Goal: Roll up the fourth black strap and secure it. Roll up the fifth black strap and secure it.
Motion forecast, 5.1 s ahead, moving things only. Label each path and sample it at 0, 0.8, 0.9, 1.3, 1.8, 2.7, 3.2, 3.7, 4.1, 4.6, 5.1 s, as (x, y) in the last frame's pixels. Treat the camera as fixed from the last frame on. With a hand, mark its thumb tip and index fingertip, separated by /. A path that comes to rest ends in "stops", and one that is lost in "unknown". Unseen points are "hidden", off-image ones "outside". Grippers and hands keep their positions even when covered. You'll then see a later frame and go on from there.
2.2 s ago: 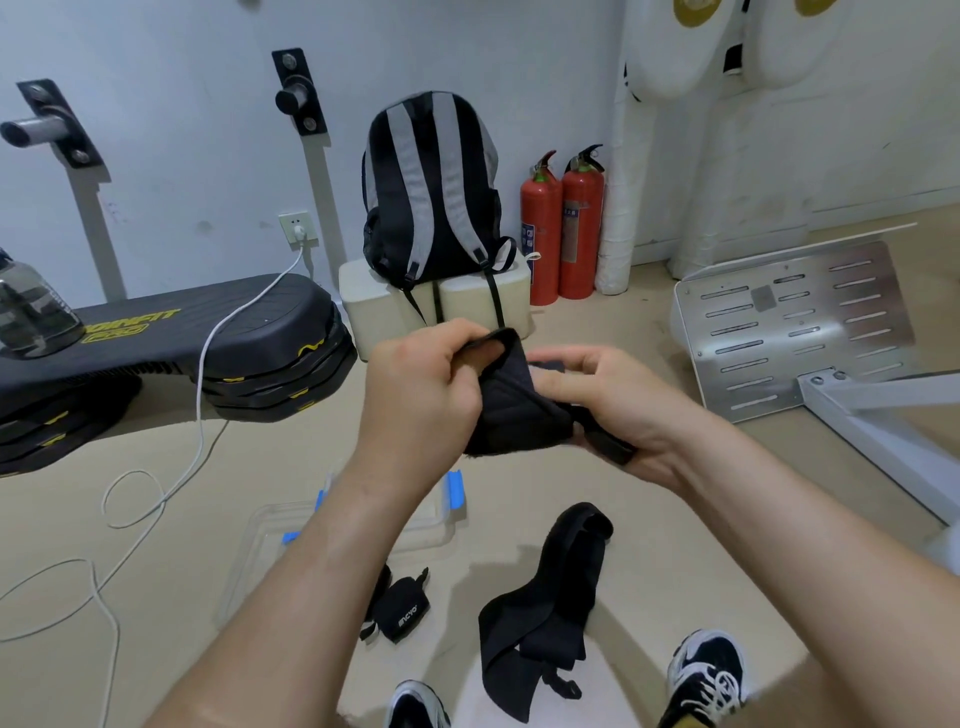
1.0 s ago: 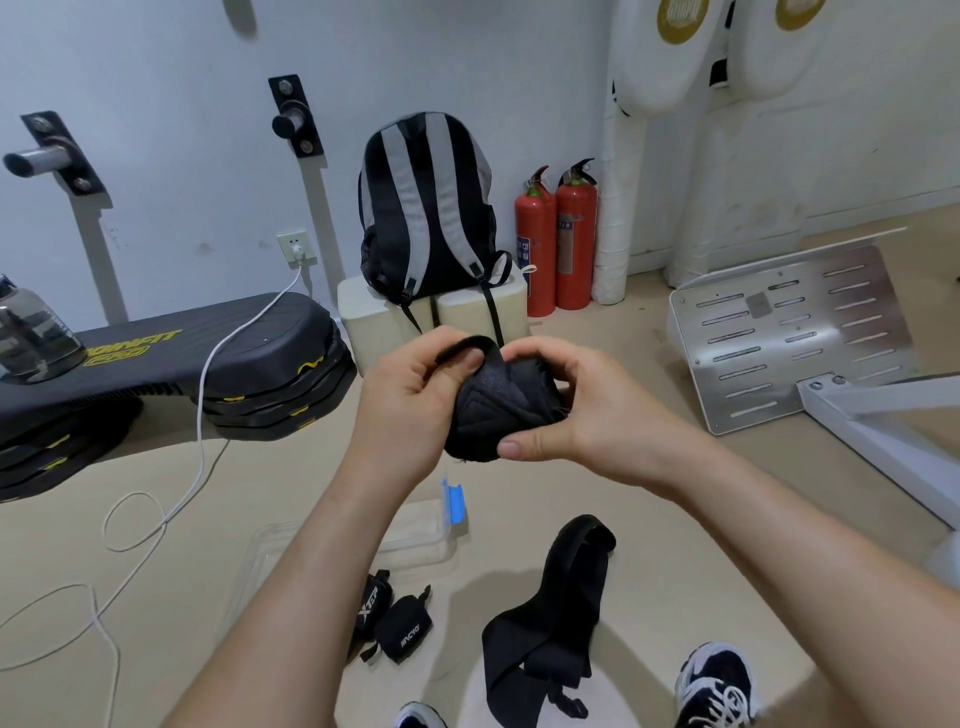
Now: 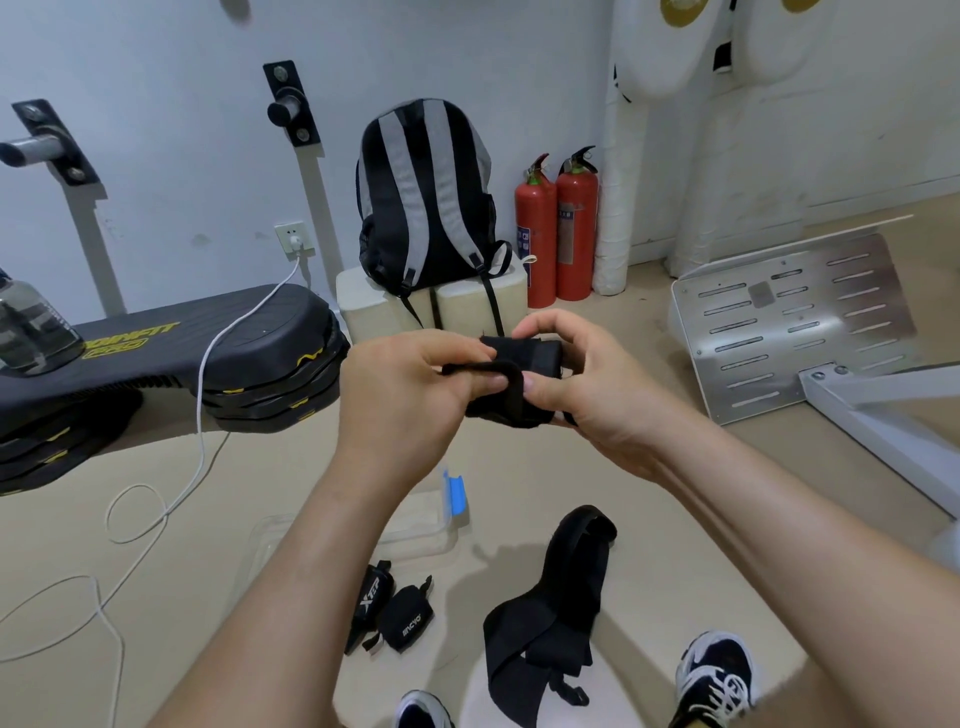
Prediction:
black wrist wrap with gray tab: (518, 381) (486, 396) (488, 388) (485, 368) (500, 343) (448, 372) (276, 368) (294, 597) (301, 657) (316, 624) (304, 631)
left hand: (498, 372)/(501, 359) (498, 398)/(463, 351) (507, 381)/(481, 350) (496, 343)/(471, 337) (496, 333)/(469, 349) (435, 337)/(440, 350) (265, 404)/(251, 322) (273, 584)/(289, 589) (310, 653)/(295, 670) (314, 629)/(300, 636) (452, 630)/(468, 635)
right hand: (510, 387)/(508, 345) (463, 427)/(470, 363) (470, 416)/(476, 356) (480, 379)/(476, 335) (510, 320)/(503, 310) (446, 384)/(435, 357) (282, 411)/(249, 318) (303, 563)/(302, 580) (384, 629)/(391, 592) (384, 646)/(375, 597) (540, 582)/(547, 565)

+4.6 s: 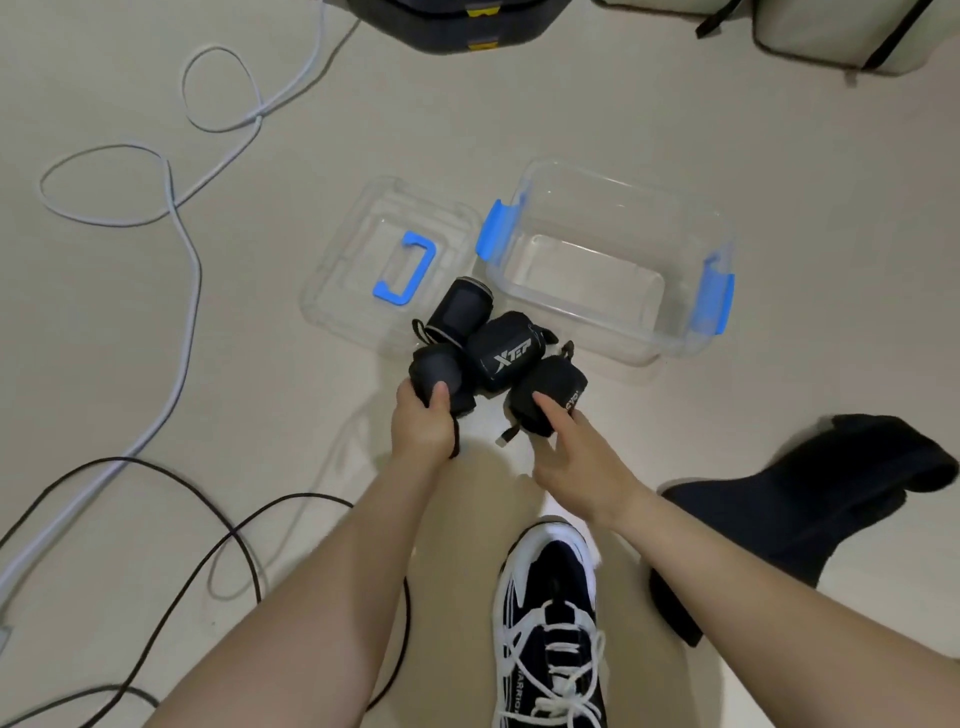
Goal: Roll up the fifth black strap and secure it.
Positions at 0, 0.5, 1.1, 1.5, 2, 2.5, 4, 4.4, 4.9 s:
long black strap with white lettering: (795, 503) (795, 503) (836, 537) (903, 553) outside outside hidden hidden hidden
left hand: (441, 385)/(417, 378) (657, 510)/(673, 524) (742, 624)/(728, 613) (728, 560)/(745, 570) (869, 646)/(909, 657) (633, 577)/(639, 593) unknown
right hand: (538, 464)/(536, 390) (838, 530)/(847, 502) (749, 617)/(761, 619) (926, 584)/(897, 601) (953, 571)/(869, 553) outside unknown

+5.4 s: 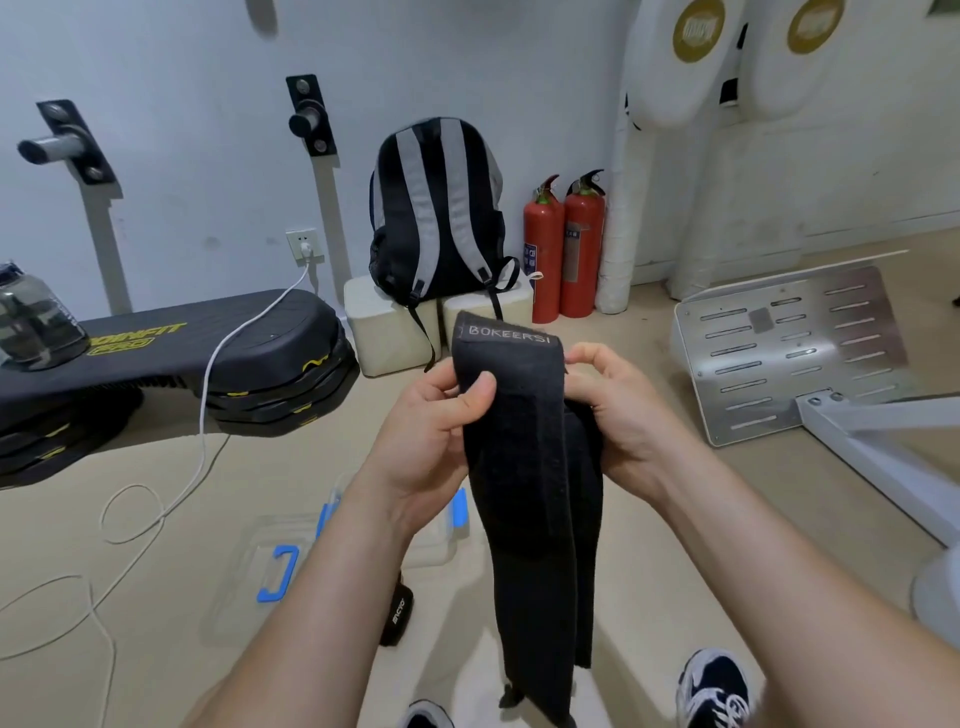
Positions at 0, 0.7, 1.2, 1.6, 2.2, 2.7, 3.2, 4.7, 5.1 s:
long black strap with white lettering: (533, 495) (582, 442) (519, 490) (513, 486) (547, 488) (535, 457) (526, 453) (533, 494) (537, 503)
left hand: (497, 381)/(518, 360) (417, 348)/(430, 338) (483, 372)/(465, 300) (521, 411)/(526, 389) (474, 384)/(477, 348) (529, 389)/(526, 350) (533, 400)/(538, 346) (492, 342)/(499, 400) (513, 355)/(520, 395)
right hand: (535, 382)/(557, 359) (584, 369)/(566, 363) (497, 427)/(507, 450) (506, 418)/(509, 437) (555, 374)/(545, 391) (534, 357)/(519, 369) (541, 344)/(528, 345) (552, 333)/(539, 395) (534, 349)/(537, 365)

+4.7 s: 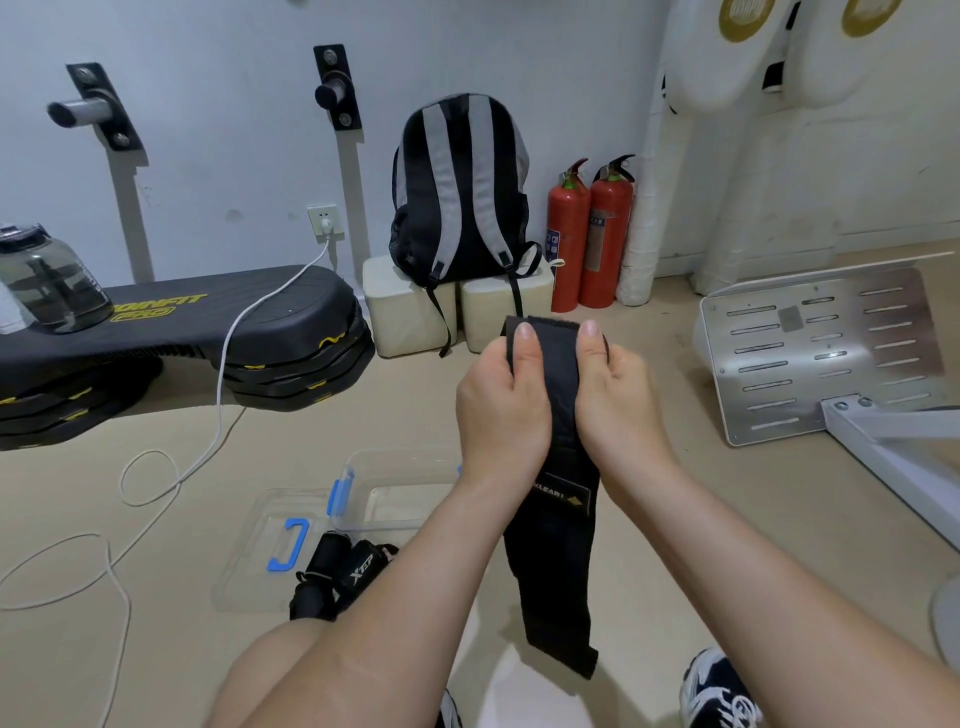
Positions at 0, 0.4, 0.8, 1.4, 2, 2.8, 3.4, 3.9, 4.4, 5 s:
long black strap with white lettering: (555, 480) (558, 490) (551, 454) (553, 380) (608, 469) (560, 459) (564, 457) (560, 449) (562, 441) (564, 467)
left hand: (520, 322)/(525, 382) (541, 336)/(547, 378) (511, 327)/(521, 331) (514, 335)/(516, 352) (530, 335)/(506, 307) (503, 343)/(528, 354) (548, 379)/(555, 375) (577, 403)/(566, 386) (540, 386)/(525, 339) (564, 396)/(531, 340)
right hand: (584, 315)/(566, 380) (564, 331)/(565, 347) (540, 376)/(535, 368) (533, 454)/(532, 356) (582, 429)/(561, 418) (554, 393)/(553, 381) (544, 401)/(539, 388) (620, 425)/(571, 430) (600, 412)/(594, 426) (589, 419)/(587, 391)

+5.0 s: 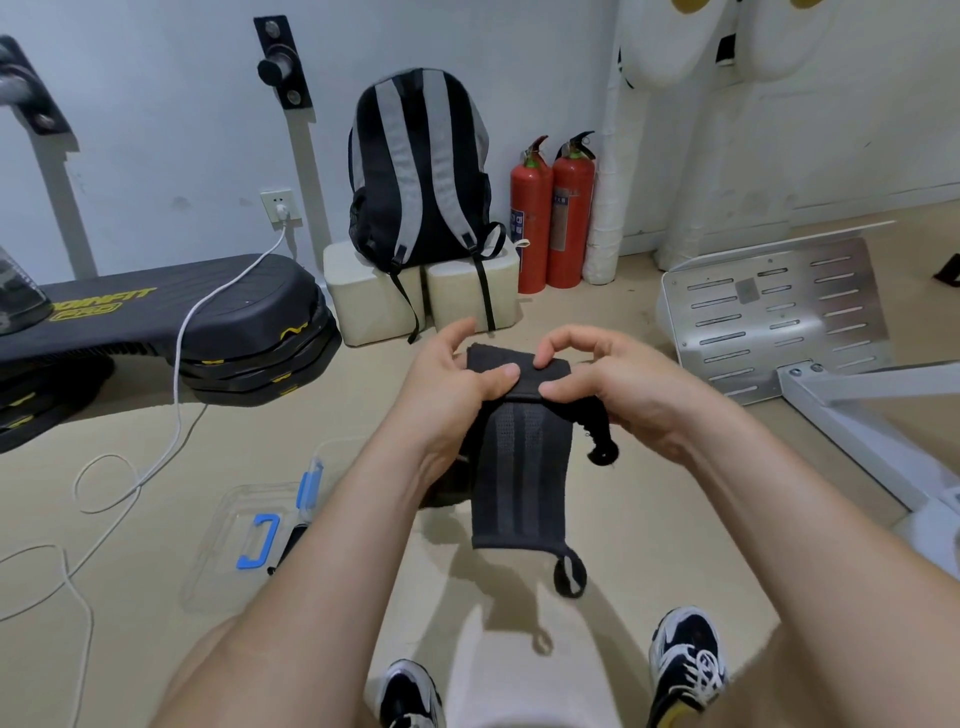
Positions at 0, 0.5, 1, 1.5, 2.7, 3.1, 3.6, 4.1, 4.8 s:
long black strap with white lettering: (519, 443) (567, 438) (583, 308) (544, 445) (548, 551) stops
left hand: (517, 373)/(484, 318) (534, 342)/(537, 348) (569, 310)/(569, 268) (539, 503)/(540, 489) (525, 683)/(531, 679) (526, 710)/(530, 706) (532, 698)/(531, 696) (524, 690)/(519, 696) (521, 691)/(521, 700)
right hand: (541, 393)/(537, 366) (580, 363)/(564, 342) (601, 230)/(578, 205) (564, 446)/(546, 430) (540, 612)/(562, 605) (542, 716)/(543, 713) (548, 713)/(544, 710) (537, 708)/(532, 710) (541, 691)/(536, 703)

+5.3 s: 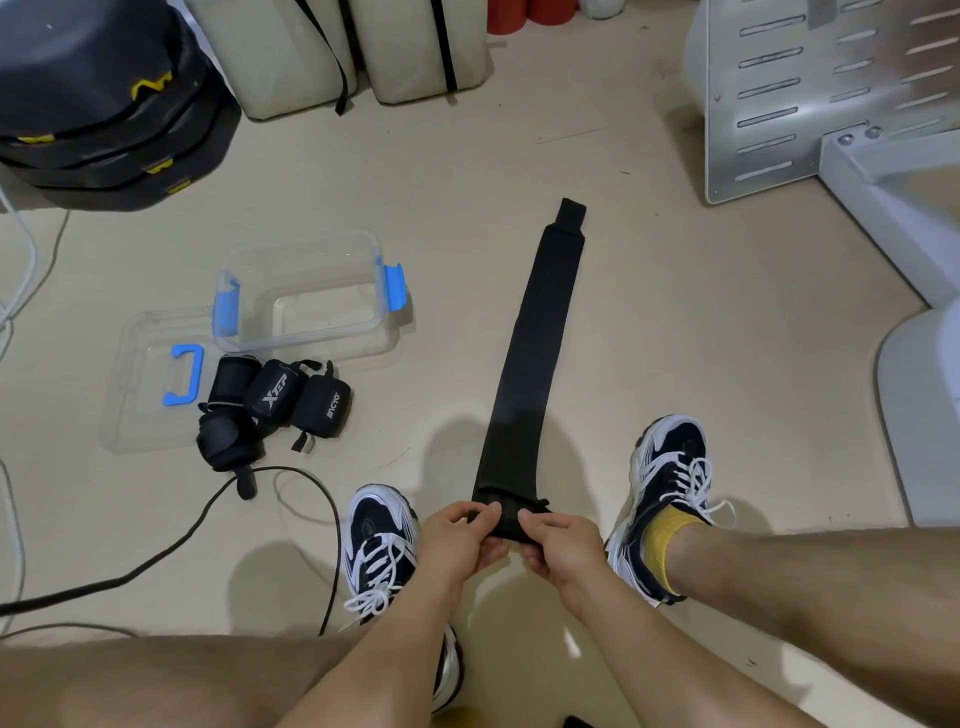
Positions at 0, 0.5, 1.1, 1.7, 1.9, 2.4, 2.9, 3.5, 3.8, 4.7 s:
long black strap with white lettering: (533, 368) (527, 371) (526, 372) (527, 373) (529, 373) (527, 376) (526, 375) (525, 381) (526, 381) (533, 388)
left hand: (497, 509)/(496, 517) (500, 525)/(499, 525) (506, 510)/(504, 516) (503, 502)/(506, 488) (505, 514)/(512, 500) (512, 510)/(509, 513) (507, 539)/(507, 522) (515, 531)/(506, 521) (510, 525)/(494, 519) (515, 491)/(515, 505)
right hand: (518, 517)/(516, 524) (515, 516)/(515, 522) (518, 507)/(508, 529) (527, 513)/(526, 494) (530, 513)/(523, 503) (521, 515)/(515, 519) (526, 517)/(522, 529) (532, 511)/(528, 540) (522, 508)/(520, 528) (527, 504)/(521, 507)

